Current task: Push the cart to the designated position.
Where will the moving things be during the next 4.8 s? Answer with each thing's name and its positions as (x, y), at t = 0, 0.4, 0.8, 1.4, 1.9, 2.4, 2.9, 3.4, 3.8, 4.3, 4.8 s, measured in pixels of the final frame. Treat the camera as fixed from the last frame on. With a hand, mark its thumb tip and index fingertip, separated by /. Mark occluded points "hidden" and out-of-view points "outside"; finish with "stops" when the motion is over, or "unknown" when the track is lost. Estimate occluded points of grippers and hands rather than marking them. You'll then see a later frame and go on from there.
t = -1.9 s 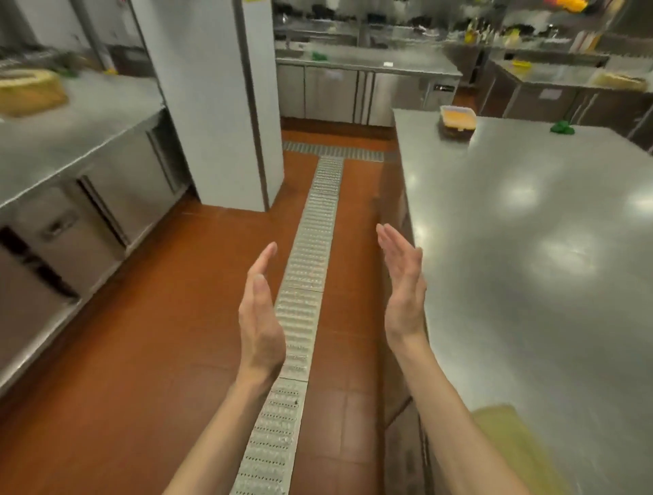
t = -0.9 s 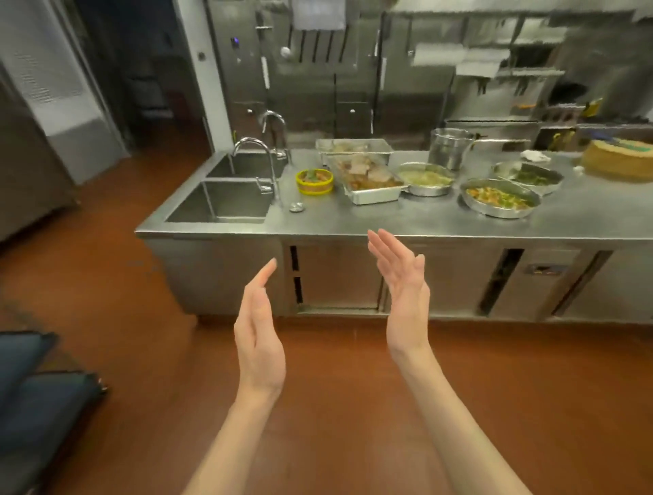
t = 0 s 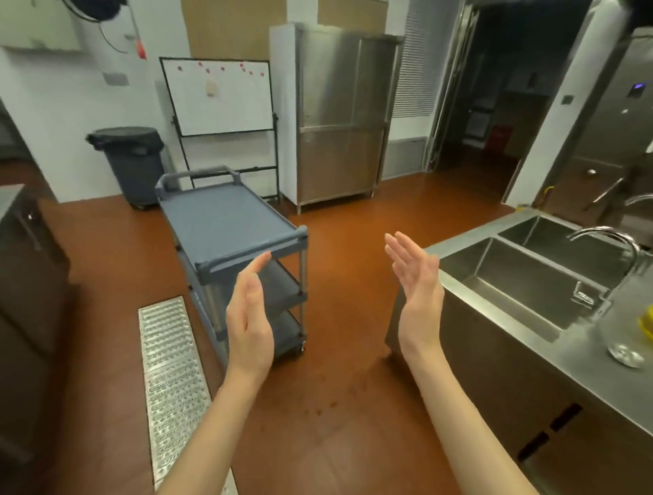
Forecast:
grey three-tier utility cart: (233, 245) (233, 245) (233, 245) (233, 245) (233, 245) (235, 243) (230, 236) (216, 226) (204, 217) (195, 208) (180, 198)
left hand: (253, 275)/(270, 254) (246, 214)/(256, 204) (250, 187)/(255, 183) (240, 194)/(240, 195) (250, 234)/(245, 242) (261, 239)/(240, 250) (258, 227)/(239, 241) (248, 206)/(230, 217) (235, 198)/(217, 209) (219, 183)/(203, 193) (207, 172)/(194, 184)
right hand: (430, 252)/(399, 233) (366, 196)/(348, 186) (330, 167)/(314, 166) (277, 175)/(268, 179) (263, 231)/(270, 240) (262, 234)/(277, 243) (260, 220)/(273, 227) (248, 202)/(258, 208) (236, 192)/(244, 200) (220, 180)/(228, 188) (208, 171)/(217, 177)

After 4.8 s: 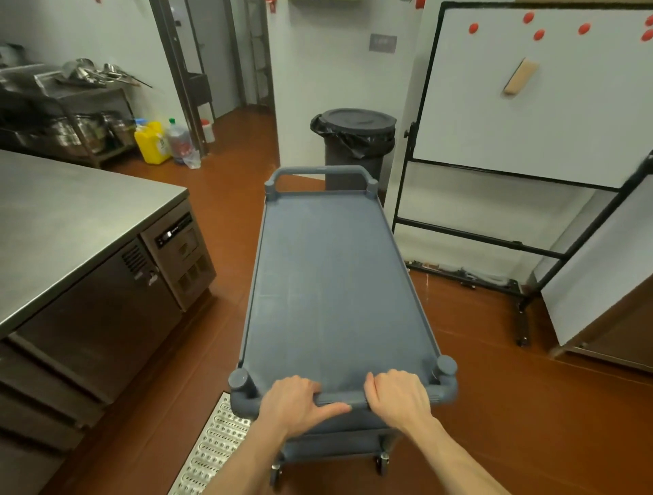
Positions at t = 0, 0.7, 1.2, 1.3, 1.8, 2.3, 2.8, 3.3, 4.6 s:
grey three-tier utility cart: (331, 298) (319, 257) (300, 231) (296, 226) (285, 206) (277, 187) (263, 174) (243, 165) (179, 149)
left hand: (353, 410)/(306, 406) (356, 310)/(319, 319) (334, 260)/(303, 272) (329, 253)/(299, 265) (314, 225)/(293, 231) (309, 194)/(291, 199) (298, 175)/(278, 186) (271, 168)/(263, 173) (219, 145)/(212, 150)
right hand: (371, 373)/(386, 396) (363, 287)/(374, 303) (339, 243)/(349, 255) (334, 236)/(344, 249) (315, 208)/(332, 220) (312, 194)/(320, 193) (307, 178)/(307, 176) (288, 160)/(287, 160) (231, 137)/(229, 138)

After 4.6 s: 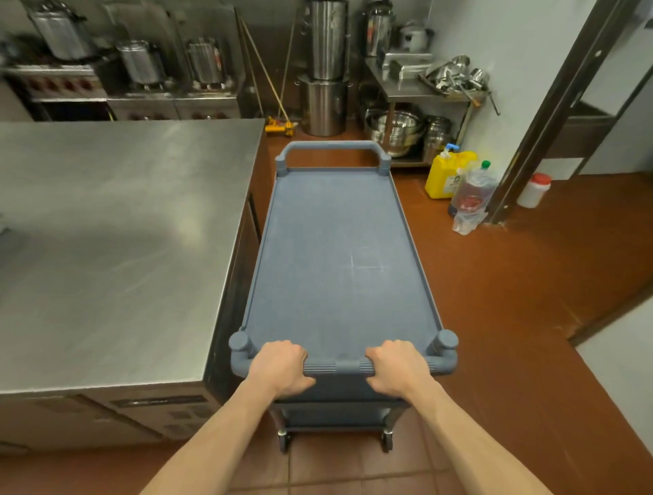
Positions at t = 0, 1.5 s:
grey three-tier utility cart: (338, 267) (313, 228)
left hand: (313, 376)/(297, 368) (291, 322)/(281, 314)
right hand: (370, 373)/(375, 362) (326, 319)/(338, 306)

